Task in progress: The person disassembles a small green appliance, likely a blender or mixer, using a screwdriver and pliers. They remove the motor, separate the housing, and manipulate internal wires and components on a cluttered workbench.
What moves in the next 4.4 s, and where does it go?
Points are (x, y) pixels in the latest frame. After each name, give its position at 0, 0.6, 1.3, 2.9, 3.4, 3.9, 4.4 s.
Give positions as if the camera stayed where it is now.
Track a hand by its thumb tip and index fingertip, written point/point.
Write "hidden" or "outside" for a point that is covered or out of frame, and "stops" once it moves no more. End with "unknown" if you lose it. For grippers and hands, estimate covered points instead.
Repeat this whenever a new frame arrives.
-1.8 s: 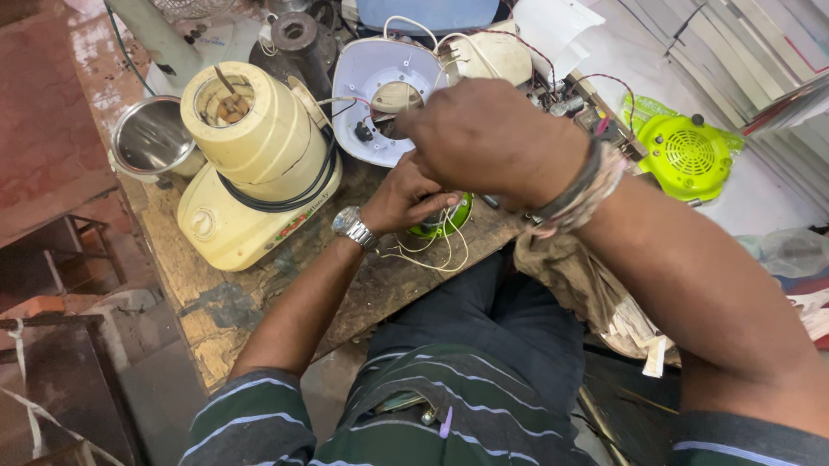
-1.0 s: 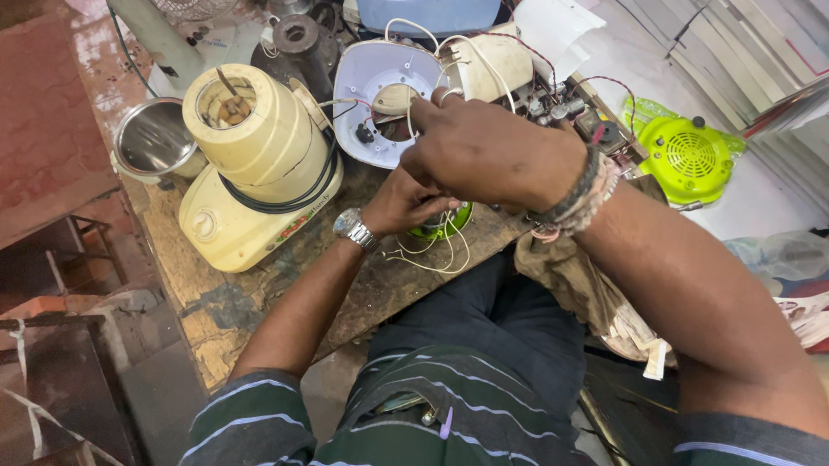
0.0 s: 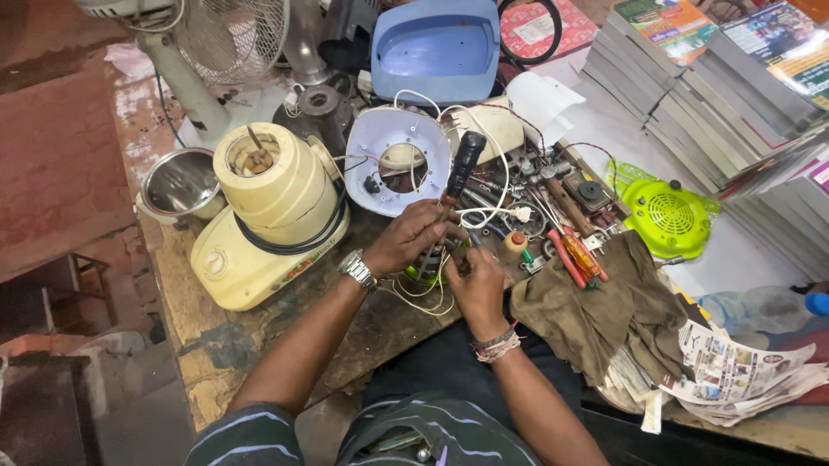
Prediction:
black-handled screwdriver: (457, 181) (459, 182) (417, 187) (389, 189) (392, 206) (388, 211) (384, 209)
motor with green base and wires: (431, 260) (431, 260) (431, 260) (417, 250) (415, 257) hidden hidden
left hand: (444, 227)/(458, 228) (446, 227)/(460, 224) (420, 232)/(413, 222) (471, 251)/(472, 228) (475, 256)/(478, 222) (469, 246)/(476, 208) (470, 238)/(472, 205)
right hand: (449, 260)/(458, 260) (456, 258)/(467, 246) (408, 208)/(394, 154) (388, 185)/(384, 180) (388, 186)/(391, 208) (366, 200)/(364, 198) (349, 197)/(349, 193)

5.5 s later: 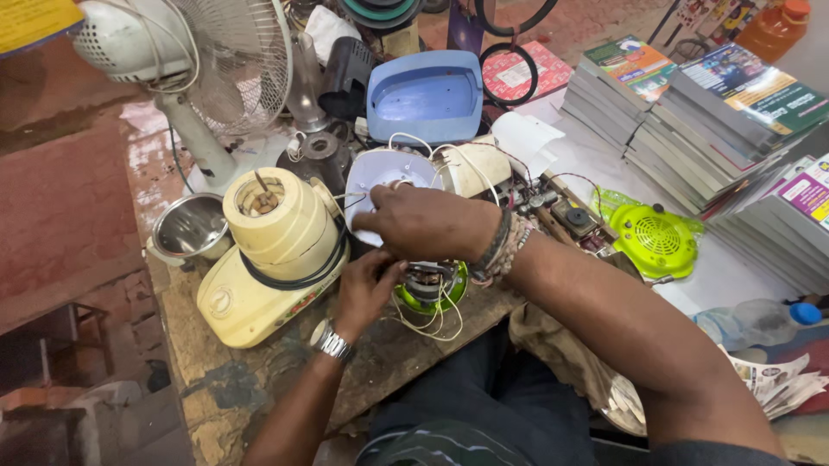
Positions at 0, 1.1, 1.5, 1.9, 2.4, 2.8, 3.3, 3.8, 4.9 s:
black-handled screwdriver: (392, 233) (376, 228) (376, 229) (374, 229) (380, 235) (380, 232) (376, 231) (382, 232) (450, 226)
left hand: (404, 262)/(403, 255) (407, 257)/(404, 242) (409, 259)/(401, 249) (410, 259)/(406, 260) (410, 259)/(411, 256) (404, 257)/(409, 253) (408, 259)/(399, 243) (406, 257)/(407, 251) (453, 269)/(445, 255)
right hand: (381, 259)/(368, 225) (379, 251)/(376, 216) (380, 236)/(380, 214) (376, 231)/(376, 207) (377, 250)/(377, 235) (374, 245)/(369, 217) (377, 233)/(382, 203) (377, 241)/(368, 225) (449, 243)/(424, 195)

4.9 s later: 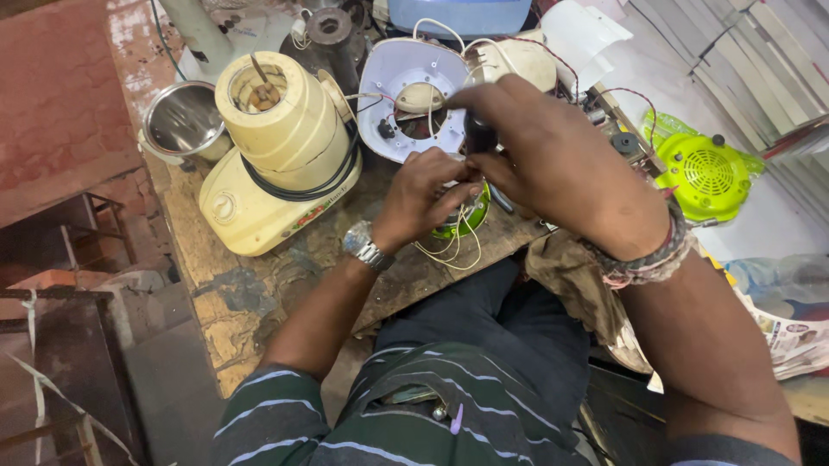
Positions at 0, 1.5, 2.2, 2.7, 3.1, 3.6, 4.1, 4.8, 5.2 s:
black-handled screwdriver: (477, 142) (455, 154) (453, 149) (507, 154) (527, 202) (479, 218) (475, 219) (476, 222) (496, 222)
left hand: (473, 192)/(466, 176) (466, 191)/(465, 182) (469, 191)/(468, 176) (376, 163)/(378, 157) (424, 200)/(414, 198) stops
right hand: (477, 163)/(453, 101) (437, 164)/(424, 129) (438, 170)/(436, 120) (505, 170)/(500, 112) (500, 197)/(511, 190) (464, 214)/(473, 207) (461, 214)/(472, 212) (462, 213)/(469, 211) (481, 217)/(492, 213)

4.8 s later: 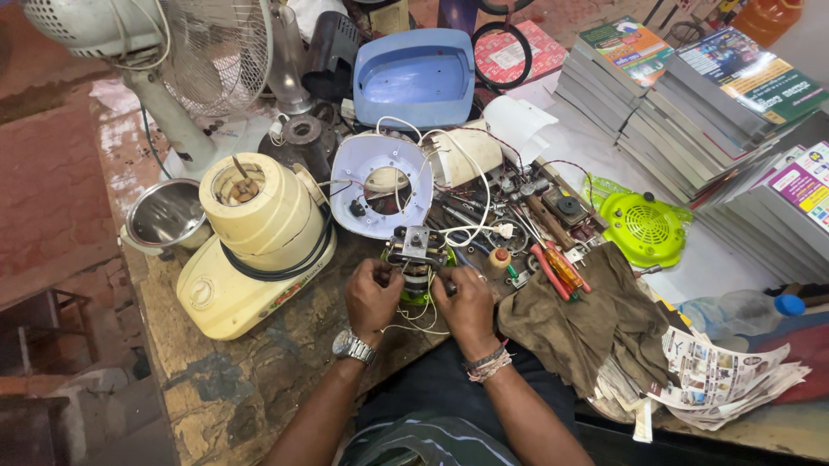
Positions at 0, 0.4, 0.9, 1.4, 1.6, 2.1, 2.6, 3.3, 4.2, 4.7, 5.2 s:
black-handled screwdriver: (449, 286) (469, 285) (477, 303) (469, 297) (473, 294) (481, 294) (480, 289) (464, 291) (500, 289) (544, 273) (474, 184)
left hand: (398, 270)/(386, 271) (397, 270)/(386, 272) (394, 272)/(382, 276) (380, 259)/(373, 257) (388, 266)/(380, 262) (390, 264)/(381, 265) (391, 262)/(380, 263) (433, 271)/(436, 267) (401, 302)/(393, 296) (391, 276)/(381, 243) (364, 223)/(356, 200)
right hand: (435, 279)/(442, 277) (455, 281)/(465, 276) (465, 300)/(476, 298) (460, 298)/(468, 292) (462, 293)/(471, 286) (469, 292)/(477, 286) (466, 285)/(474, 280) (435, 280)/(438, 266) (487, 292)/(493, 277) (528, 284)/(538, 239) (458, 196)/(469, 151)

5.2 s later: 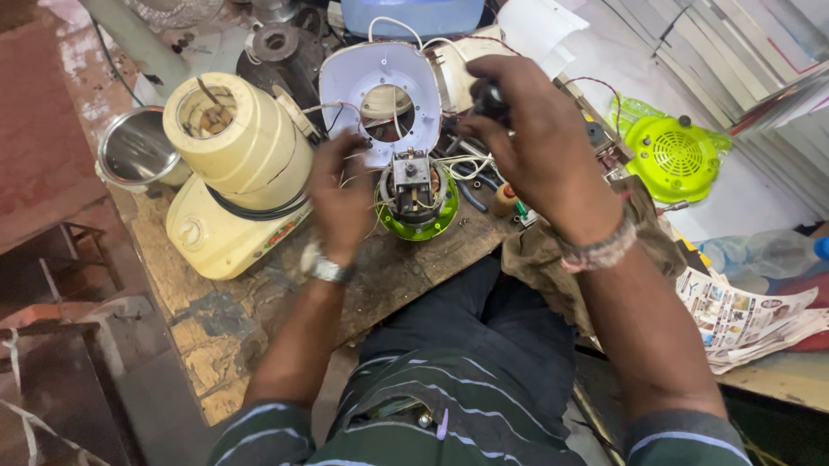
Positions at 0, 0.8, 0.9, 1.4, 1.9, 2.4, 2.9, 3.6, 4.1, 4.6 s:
black-handled screwdriver: (482, 109) (438, 88) (437, 85) (437, 88) (440, 92) (439, 98) (436, 112) stops
left hand: (360, 155)/(351, 129) (446, 133)/(445, 126) (446, 132)/(445, 125) (446, 136)/(444, 129) (446, 139)/(442, 129) (444, 140)/(442, 132) (445, 151)/(441, 147) (436, 161)/(433, 158) (435, 163)/(430, 163) (435, 159)/(432, 155)
right hand: (462, 124)/(477, 67) (487, 201)/(487, 198) (494, 197)/(502, 193) (437, 75)/(427, 18) (446, 79)/(430, 32) (445, 84)/(433, 52) (431, 73)/(425, 70) (428, 68)/(426, 74) (422, 79)/(418, 80) (429, 79)/(426, 78)

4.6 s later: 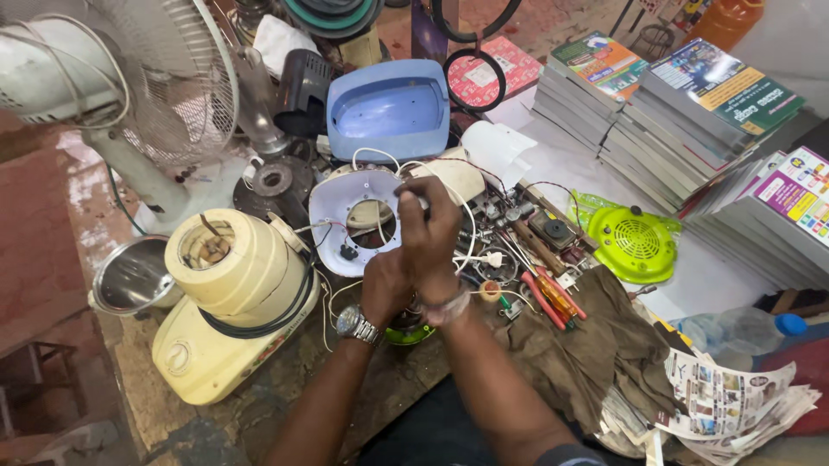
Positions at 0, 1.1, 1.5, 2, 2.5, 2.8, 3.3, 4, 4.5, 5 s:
black-handled screwdriver: (418, 214) (408, 219) (407, 224) (412, 216) (413, 215) (414, 214) (412, 210) (567, 239) hidden hidden
left hand: (418, 257)/(416, 254) (419, 246)/(404, 259) (423, 241)/(413, 251) (424, 239)/(420, 244) (430, 237)/(422, 240) (430, 237)/(423, 237) (430, 240)/(424, 235) (408, 238)/(409, 211) (395, 247)/(397, 205) (399, 247)/(401, 207)
right hand: (408, 194)/(405, 192) (389, 205)/(389, 227) (393, 226)/(381, 212) (395, 227)/(372, 187) (413, 221)/(395, 210) (412, 205)/(405, 187) (395, 214)/(382, 173) (568, 252)/(587, 239) (455, 253)/(450, 242) (425, 261)/(420, 252)

